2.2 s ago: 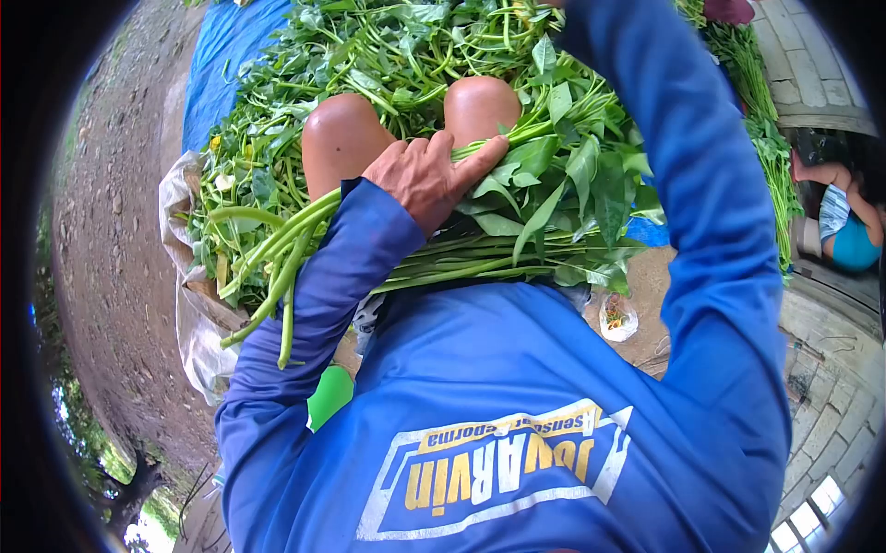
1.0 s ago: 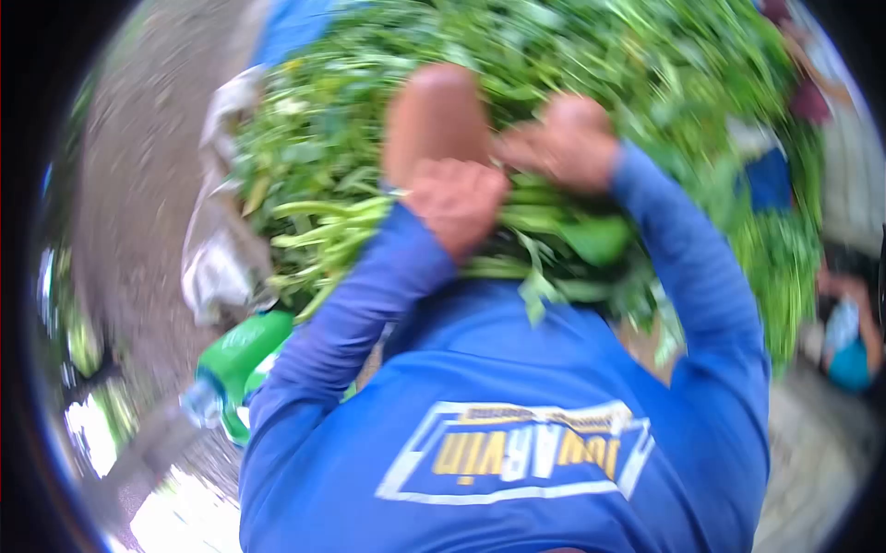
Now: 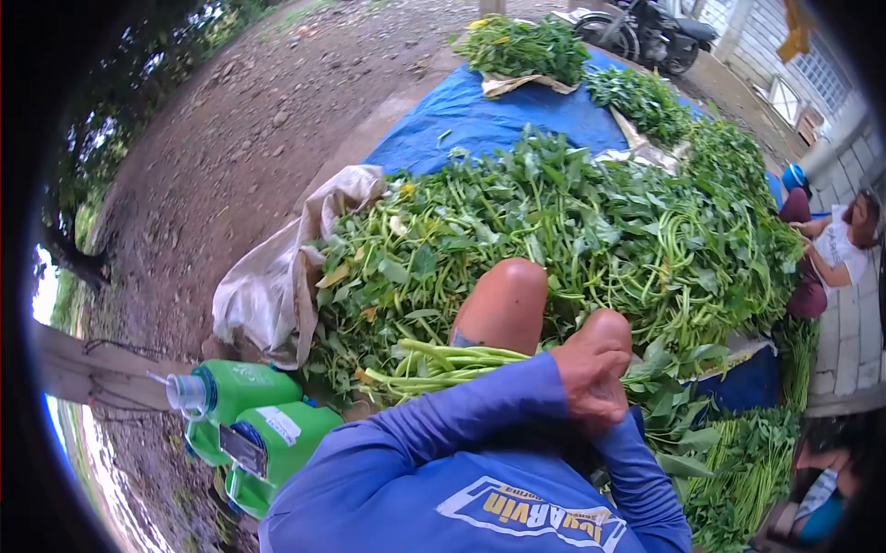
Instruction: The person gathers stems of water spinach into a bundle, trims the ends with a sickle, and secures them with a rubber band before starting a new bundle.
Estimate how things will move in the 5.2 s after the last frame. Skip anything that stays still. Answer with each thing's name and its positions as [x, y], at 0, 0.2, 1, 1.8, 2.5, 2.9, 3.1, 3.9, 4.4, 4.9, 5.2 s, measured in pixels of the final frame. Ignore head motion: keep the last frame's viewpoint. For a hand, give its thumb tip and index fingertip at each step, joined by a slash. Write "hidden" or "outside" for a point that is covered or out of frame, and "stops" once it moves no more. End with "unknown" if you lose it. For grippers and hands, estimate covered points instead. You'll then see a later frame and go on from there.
bundle of water spinach: [533, 376] [562, 385] [586, 383] [602, 387] [578, 415] [572, 418] [578, 410] [547, 371] [561, 360] [634, 227] [574, 306]
left hand: [604, 415]/[620, 359] [555, 408]/[593, 347] [571, 402]/[571, 367] [568, 398]/[572, 367] [536, 425]/[562, 400] [531, 430]/[562, 411] [510, 431]/[529, 394] [483, 353]/[532, 331] [519, 331]/[561, 290] [694, 239]/[677, 150] [587, 355]/[616, 323]
right hand: [566, 400]/[566, 370] [573, 397]/[580, 375] [614, 418]/[612, 362] [662, 410]/[669, 387] [640, 435]/[662, 418] [747, 395]/[768, 373] [494, 393]/[516, 363] [527, 383]/[549, 341] [537, 371]/[555, 324] [596, 241]/[682, 130] [539, 409]/[593, 332]

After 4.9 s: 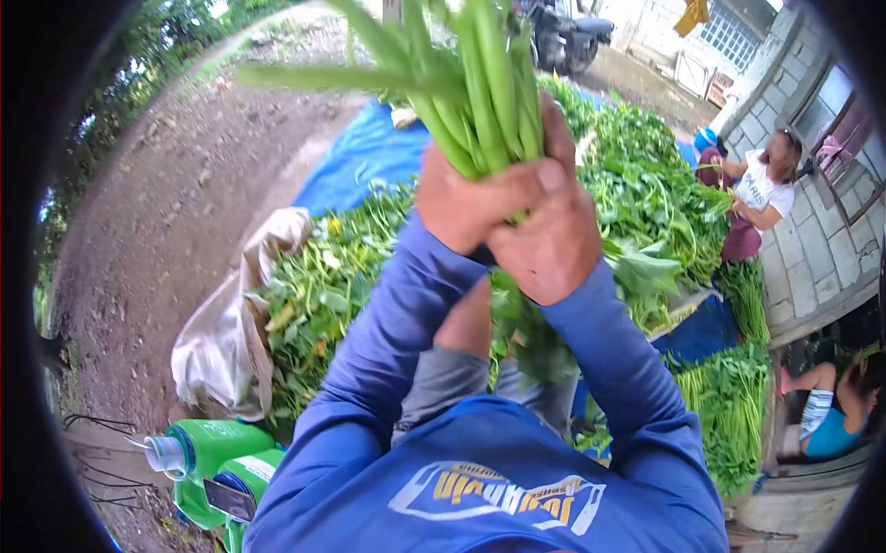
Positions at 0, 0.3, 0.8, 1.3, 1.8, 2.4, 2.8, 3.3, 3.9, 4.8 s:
bundle of water spinach: [509, 187] [484, 266] [538, 372] [523, 372] [508, 343] [519, 346] [518, 328] [426, 316] [462, 324] [498, 314]
left hand: [553, 178]/[530, 122] [505, 302]/[526, 275] [545, 388]/[550, 375] [535, 389]/[540, 358] [517, 345]/[521, 335] [525, 349]/[530, 348] [546, 341]/[539, 300] [451, 304]/[459, 299] [478, 271]/[485, 297] [507, 335]/[508, 331]
right hand: [486, 208]/[533, 108] [480, 362]/[509, 288] [587, 352]/[593, 346] [566, 339]/[565, 344] [552, 323]/[543, 324] [535, 297]/[543, 277] [544, 269]/[551, 260] [526, 292]/[517, 287] [500, 281]/[494, 281] [508, 260]/[516, 233]

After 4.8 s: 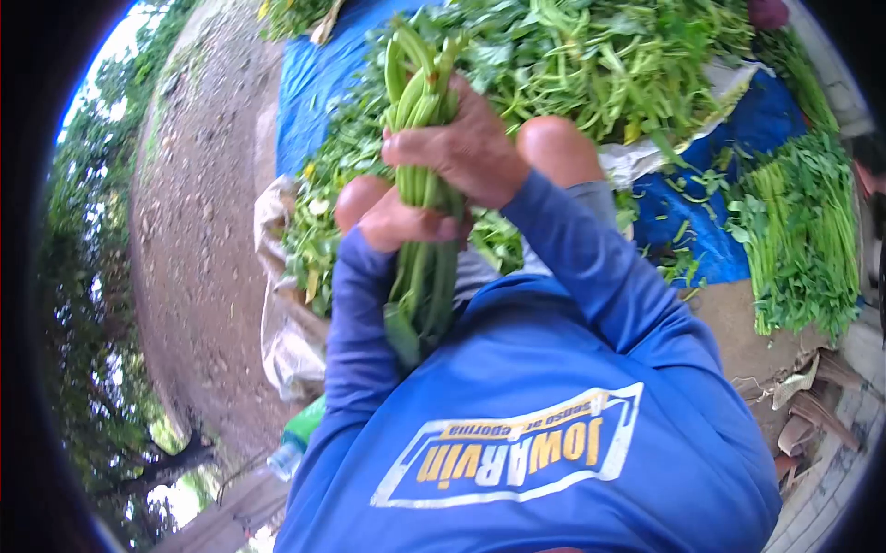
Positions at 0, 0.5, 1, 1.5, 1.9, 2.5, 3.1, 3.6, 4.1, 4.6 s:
bundle of water spinach: [425, 207] [326, 230] [151, 201] [190, 267] [359, 257] [340, 282] [321, 309] [383, 280] [430, 261] [331, 299]
curved sickle with red-tipped handle: hidden hidden hidden [709, 272] [478, 84] [339, 221] [513, 148] hidden hidden hidden
left hand: [447, 231]/[466, 213] [325, 215]/[345, 171] [80, 199]/[88, 197] [93, 241]/[107, 229] [376, 254]/[391, 232] [356, 270]/[368, 261] [323, 279]/[336, 249] [382, 231]/[413, 200] [465, 232]/[454, 190] [344, 293]/[355, 240]
right hand: [392, 137]/[394, 93] [606, 126]/[588, 121] [648, 277]/[652, 280] [679, 298]/[683, 295] [610, 205]/[599, 162] [473, 211]/[455, 180] [562, 160]/[565, 129] [637, 284]/[655, 279] [420, 156]/[416, 116] [364, 111]/[383, 95]

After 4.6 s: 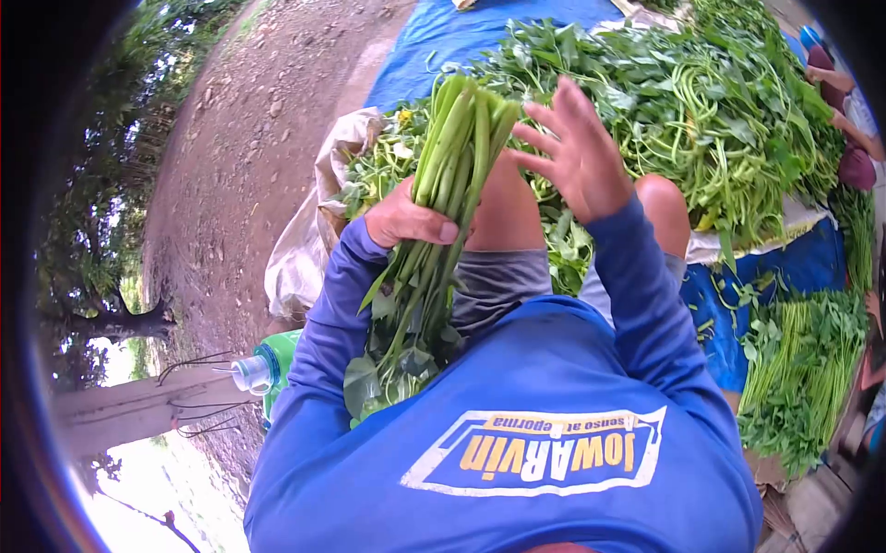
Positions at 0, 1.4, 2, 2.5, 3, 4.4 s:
bundle of water spinach: [429, 235] [502, 212] [220, 169] [539, 272] [605, 281] [615, 263]
left hand: [454, 235]/[473, 194] [548, 211]/[528, 150] [139, 151]/[141, 121] [537, 294]/[547, 276] [599, 305]/[598, 298] [610, 299]/[615, 229]
right hand: [565, 95]/[559, 88] [515, 115]/[550, 80] [682, 142]/[678, 126] [699, 412]/[698, 410] [640, 402]/[644, 407] [614, 252]/[624, 228]

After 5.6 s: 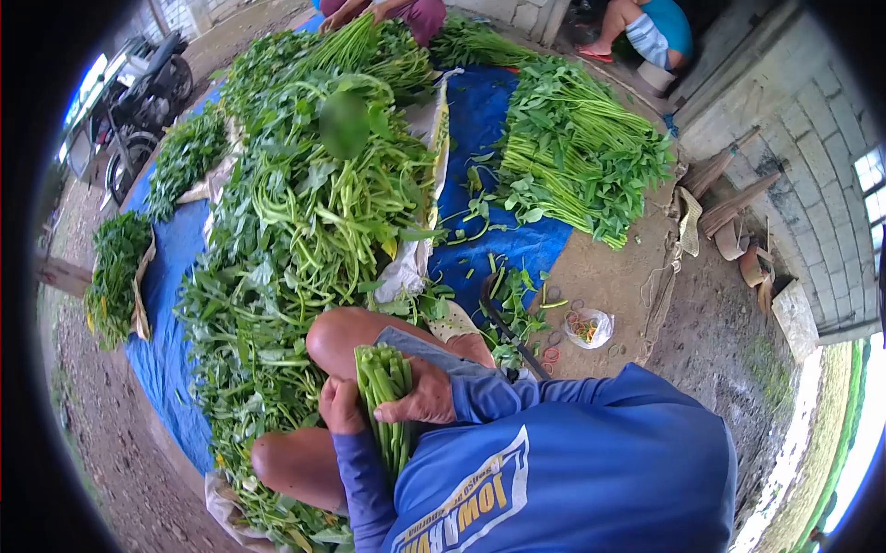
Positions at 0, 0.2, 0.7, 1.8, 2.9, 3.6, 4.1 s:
bundle of water spinach: [390, 415] [396, 407] [376, 423] [355, 443] [378, 432] [282, 484] hidden
orange rubber band: hidden hidden [377, 417] [350, 423] [384, 397] [237, 436] hidden
left hand: [345, 377]/[344, 392] [360, 368]/[359, 388] [311, 382]/[341, 409] [375, 449]/[347, 403] [404, 424]/[369, 407] [293, 511]/[289, 446] unknown
right hand: [384, 418]/[367, 377] [425, 409]/[398, 385] [438, 420]/[429, 430] [392, 389]/[377, 387] [389, 350]/[389, 345] [195, 453]/[182, 434] unknown

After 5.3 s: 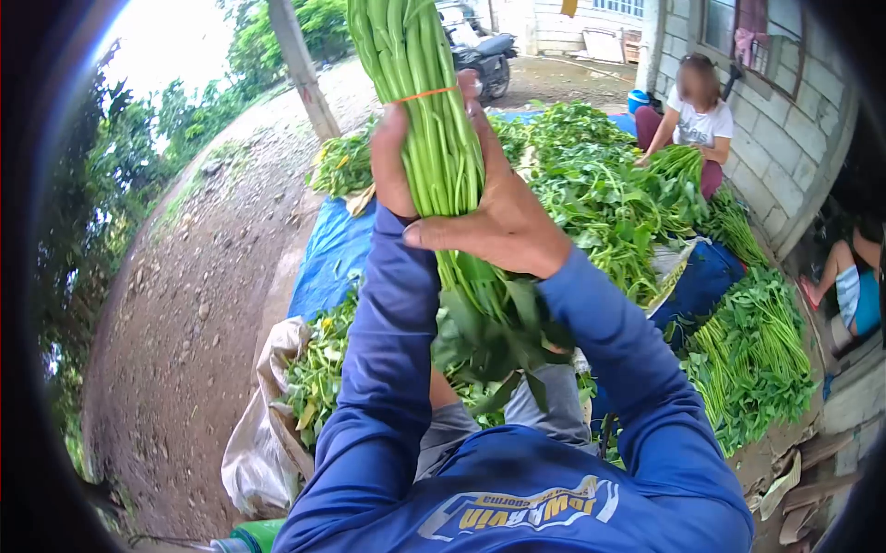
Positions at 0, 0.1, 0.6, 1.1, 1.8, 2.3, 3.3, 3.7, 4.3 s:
bundle of water spinach: [454, 194] [478, 188] [469, 193] [479, 202] [490, 207] [486, 209] [458, 229] [458, 240] [458, 215]
orange rubber band: [425, 94] [451, 90] [436, 135] [455, 144] [456, 163] [453, 162] [433, 186] [434, 181] [457, 140]
left hand: [389, 104]/[432, 73] [399, 80]/[426, 62] [346, 80]/[416, 60] [420, 97]/[425, 93] [393, 122]/[399, 116] [392, 127]/[388, 116] [371, 142]/[356, 122] [375, 128]/[343, 107] [442, 89]/[462, 101]
right hand: [430, 222]/[483, 113] [450, 211]/[483, 118] [469, 214]/[493, 132] [454, 219]/[486, 123] [478, 225]/[479, 152] [478, 221]/[485, 149] [451, 253]/[449, 183] [446, 247]/[458, 175] [430, 221]/[456, 134]

